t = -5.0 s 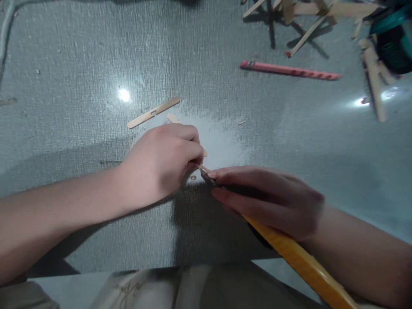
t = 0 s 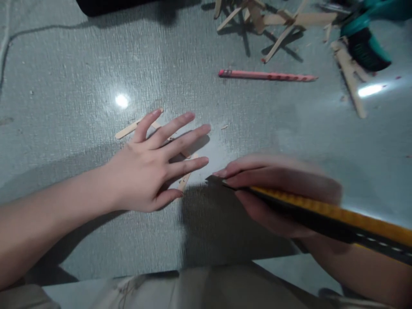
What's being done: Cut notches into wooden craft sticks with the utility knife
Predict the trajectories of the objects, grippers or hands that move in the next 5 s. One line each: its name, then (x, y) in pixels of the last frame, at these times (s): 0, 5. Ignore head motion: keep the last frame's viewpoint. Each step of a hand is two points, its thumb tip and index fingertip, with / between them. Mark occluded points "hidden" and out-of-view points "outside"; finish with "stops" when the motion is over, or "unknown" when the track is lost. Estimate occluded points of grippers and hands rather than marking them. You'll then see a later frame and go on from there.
yellow utility knife: (315, 219) (271, 237)
right hand: (233, 190)/(227, 191) (203, 197)/(195, 201)

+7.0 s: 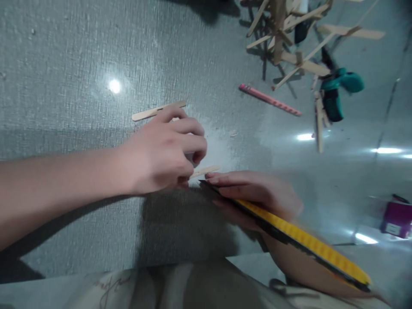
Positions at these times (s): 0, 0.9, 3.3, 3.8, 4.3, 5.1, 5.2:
yellow utility knife: (286, 233) (296, 221) (273, 228) (269, 236) (275, 228) (273, 229) (284, 224)
wooden craft stick: (198, 173) (189, 182) stops
left hand: (195, 170)/(182, 177) (192, 163)/(191, 177) (187, 188)/(206, 167) (189, 183)/(208, 164) (187, 187)/(206, 170) (190, 189)/(206, 167) (189, 191)/(206, 165)
right hand: (214, 197)/(214, 198) (218, 196)/(214, 198) (207, 194)/(203, 197) (208, 200)/(201, 202) (208, 196)/(205, 195) (211, 195)/(207, 195) (213, 195)/(208, 194)

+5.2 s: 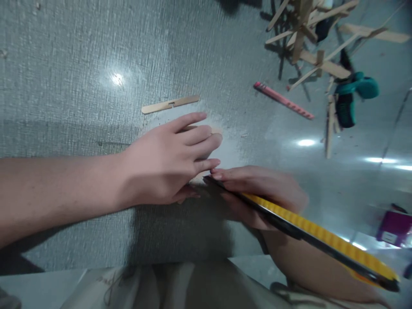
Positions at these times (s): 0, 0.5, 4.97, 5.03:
yellow utility knife: (301, 230) (322, 235) hidden (307, 237)
left hand: (195, 190)/(214, 164) (203, 187)/(207, 158) (195, 158)/(189, 170) (190, 162)/(184, 173)
right hand: (221, 195)/(219, 194) (233, 195)/(224, 188) unknown

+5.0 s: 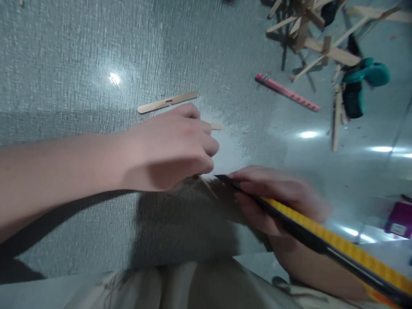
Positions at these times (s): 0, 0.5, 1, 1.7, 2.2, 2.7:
yellow utility knife: (315, 239) (314, 229) (325, 221) (329, 223) (348, 214) (354, 236)
left hand: (190, 161)/(185, 173) (195, 159)/(189, 175) (205, 165)/(192, 151) (200, 187)/(220, 160) (201, 173)/(176, 180) (190, 180)/(208, 176)
right hand: (231, 194)/(233, 196) (223, 191)/(226, 192) (228, 184)/(224, 185) (235, 189)/(235, 195) (259, 180)/(262, 181) (250, 197)/(254, 200)

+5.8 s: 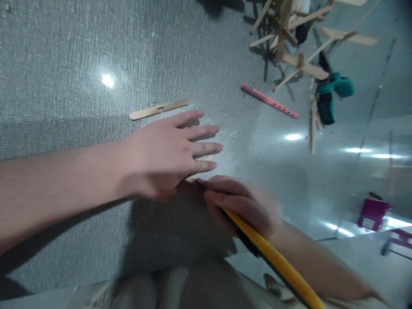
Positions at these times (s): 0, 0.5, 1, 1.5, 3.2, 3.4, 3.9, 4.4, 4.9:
yellow utility knife: (261, 245) (261, 246) (273, 242) (277, 239) (377, 211) (377, 210) (380, 209) (362, 211) (321, 224)
wooden craft stick: (192, 177) (192, 177) (192, 177) (192, 178) (186, 184) (189, 182) (202, 174) (196, 173) (202, 185)
left hand: (186, 182)/(212, 166) (184, 180)/(210, 165) (181, 185)/(210, 166) (181, 183)/(211, 167) (208, 169)/(199, 174) (211, 169)/(203, 172) unknown
right hand: (205, 198)/(201, 202) (203, 197)/(200, 202) (207, 193)/(209, 198) (206, 193)/(206, 199) (264, 169)/(272, 166) (266, 168)/(273, 165) (269, 168)/(277, 164) (252, 172)/(257, 167) (227, 195)/(229, 198)

